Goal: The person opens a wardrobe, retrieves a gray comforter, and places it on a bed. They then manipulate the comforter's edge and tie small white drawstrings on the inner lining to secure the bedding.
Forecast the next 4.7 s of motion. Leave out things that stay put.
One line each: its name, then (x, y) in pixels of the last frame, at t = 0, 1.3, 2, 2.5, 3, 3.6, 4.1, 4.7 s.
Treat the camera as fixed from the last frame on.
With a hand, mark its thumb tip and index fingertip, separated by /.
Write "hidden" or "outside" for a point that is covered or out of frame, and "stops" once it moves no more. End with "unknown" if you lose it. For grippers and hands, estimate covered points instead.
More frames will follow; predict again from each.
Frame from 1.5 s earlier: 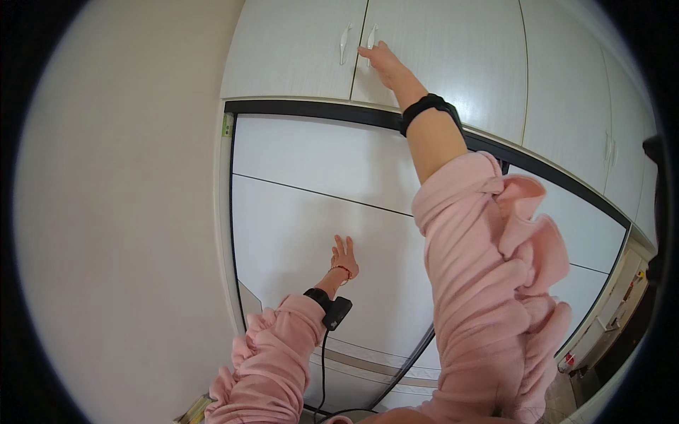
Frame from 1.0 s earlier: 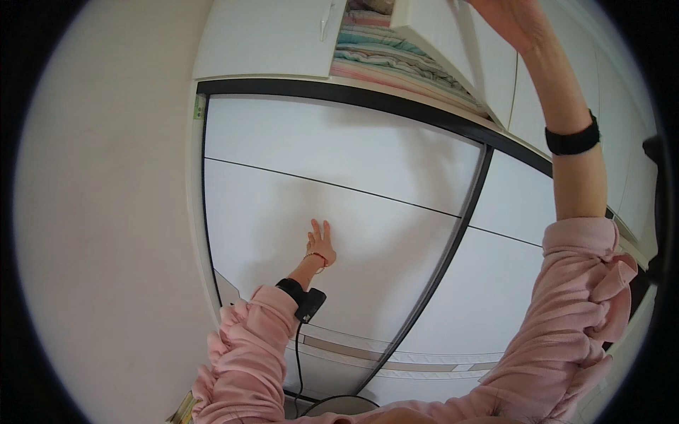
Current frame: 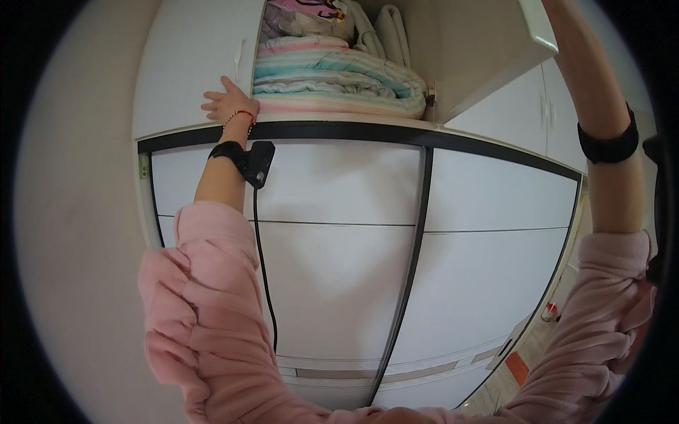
white cabinet door with handle: (490, 51) (497, 45) (500, 45) (503, 45) (476, 51) (341, 45) (328, 53) (366, 45)
white cabinet door with handle: (196, 61) (125, 68) (127, 75) (130, 70) (170, 50) (182, 59) (196, 53) (196, 53)
left hand: (252, 103)/(220, 81) (110, 92)/(112, 89) (111, 92)/(110, 91) (116, 90)/(117, 89) (181, 84)/(168, 62) (231, 114)/(215, 83) (241, 118)/(231, 96) (296, 115)/(287, 88)

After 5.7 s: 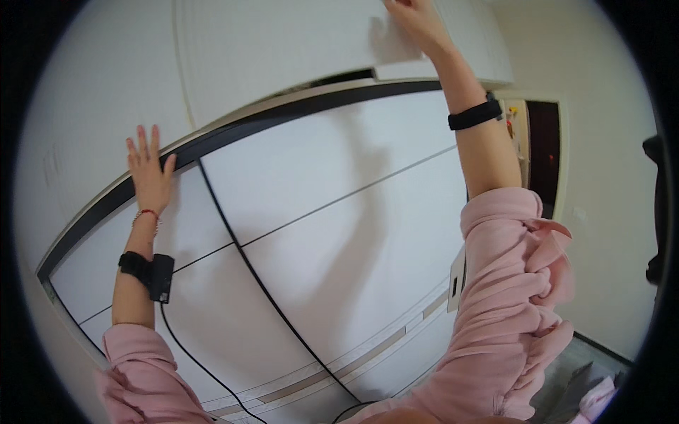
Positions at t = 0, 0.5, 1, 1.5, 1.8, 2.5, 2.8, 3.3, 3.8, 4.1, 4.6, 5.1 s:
white cabinet door with handle: (281, 45) (228, 4) (248, 46) (132, 42) (121, 52) (128, 53) (132, 42) (141, 32) outside (297, 11) (283, 17) (271, 21)
white cabinet door with handle: (462, 34) (462, 34) (462, 34) (462, 34) (413, 40) (452, 37) (475, 43) (471, 42) (470, 42) (473, 43) (469, 43) (465, 38)
left hand: (167, 154)/(155, 126) (167, 158)/(153, 127) (176, 156)/(154, 125) (205, 108)/(193, 108) (201, 109)/(194, 114) (202, 109)/(192, 114) (199, 111)/(190, 113) (210, 99)/(196, 102) (257, 63)/(284, 6) (300, 68)/(355, 44) (327, 90)/(346, 60) (330, 107)/(328, 76)
right hand: (381, 3)/(384, 2) outside outside outside (372, 64)/(393, 57) (440, 53)/(451, 51) (492, 48)/(497, 57) (482, 47)/(488, 55) (479, 48)/(486, 55) (476, 48)/(483, 54) (465, 44)/(475, 53) (448, 49)/(458, 50)

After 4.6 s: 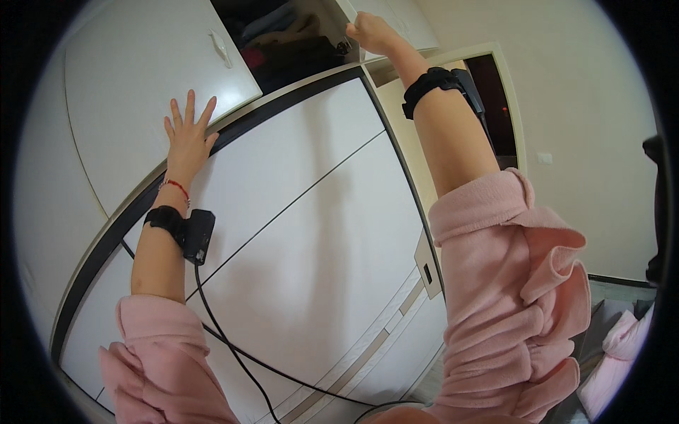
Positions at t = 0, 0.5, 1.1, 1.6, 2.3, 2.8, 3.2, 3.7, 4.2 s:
white cabinet door with handle: (149, 79) (145, 84) (161, 113) hidden hidden hidden hidden hidden hidden
white cabinet door with handle: (348, 21) (342, 17) (290, 46) hidden hidden hidden hidden hidden hidden
left hand: (207, 134)/(213, 98) (219, 149)/(208, 118) (297, 345)/(294, 312) outside outside outside outside (565, 390)/(561, 394) (587, 351)/(583, 356)
right hand: (340, 25)/(358, 30) (323, 38)/(338, 34) (260, 95)/(278, 78) (291, 137)/(296, 126) (413, 390)/(402, 390) (468, 396)/(460, 398) (493, 400)/(488, 402) outside (555, 395)/(554, 398)

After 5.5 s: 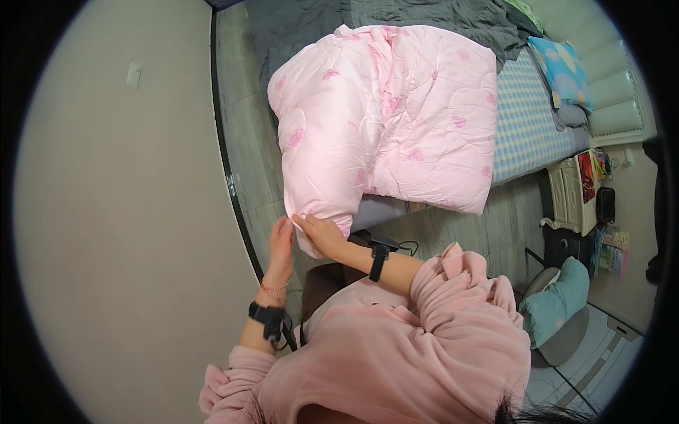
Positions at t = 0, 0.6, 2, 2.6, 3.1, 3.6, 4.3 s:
pink quilt with hearts: (377, 122) (372, 120) (382, 74) (382, 74) (382, 74) (401, 73) outside
gray comforter cover: (371, 16) (371, 16) outside outside outside outside outside
left hand: (288, 222)/(293, 218) (239, 230)/(250, 226) (206, 111)/(212, 111) (226, 54)/(231, 55) (285, 42)/(289, 54) outside outside
right hand: (306, 231)/(297, 217) (349, 229)/(346, 223) (283, 141)/(293, 150) (296, 82)/(299, 80) (253, 43)/(265, 51) (347, 105)/(369, 96) outside

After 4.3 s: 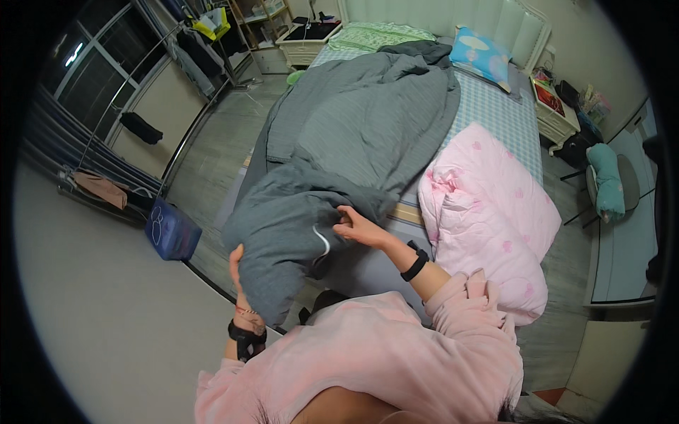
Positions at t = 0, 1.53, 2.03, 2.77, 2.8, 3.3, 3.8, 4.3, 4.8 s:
gray comforter cover: (334, 159) (341, 149) (342, 146) (349, 166) (351, 167) (345, 158) (347, 159) (326, 159) (334, 149)
left hand: (237, 244)/(264, 231) (344, 203)/(354, 204) (369, 182)/(382, 190) (241, 204)/(255, 183) (229, 207)/(248, 184) (336, 195)/(346, 207) (325, 213)/(330, 197) (335, 234)/(326, 210) (283, 178)/(300, 184)
right hand: (338, 227)/(341, 211) (565, 216)/(563, 201) (368, 215)/(386, 178) (471, 197)/(467, 165) (487, 203)/(481, 169) (422, 208)/(430, 194) (359, 214)/(360, 203) (358, 187)/(352, 188) (354, 210)/(357, 204)

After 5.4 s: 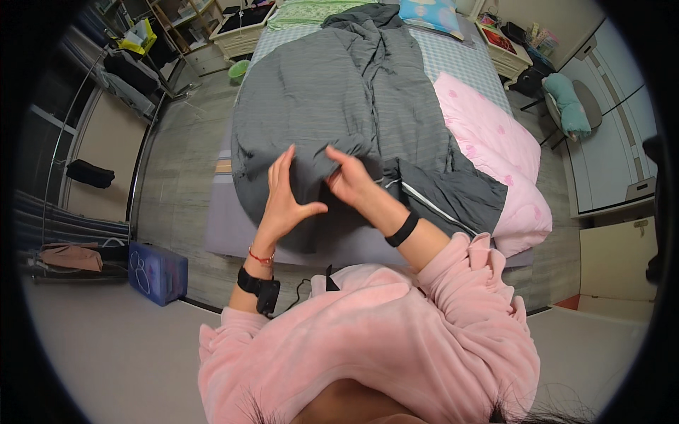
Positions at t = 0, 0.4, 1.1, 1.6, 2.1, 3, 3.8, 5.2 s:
gray comforter cover: (339, 122) (330, 119) (358, 138) (369, 136) (404, 117) (378, 120) (452, 123) (453, 126)
left hand: (328, 206)/(295, 150) (250, 165)/(252, 147) (199, 148)/(209, 148) (415, 201)/(416, 199) (418, 195)/(400, 168) (238, 245)/(249, 209) (456, 108)/(459, 101) (500, 190)/(506, 191)
right hand: (326, 151)/(315, 152) (325, 102)/(313, 108) (380, 212)/(380, 210) (478, 230)/(476, 241) (405, 247)/(392, 237) (431, 142)/(422, 135) (512, 151)/(515, 134) (527, 197)/(505, 182)

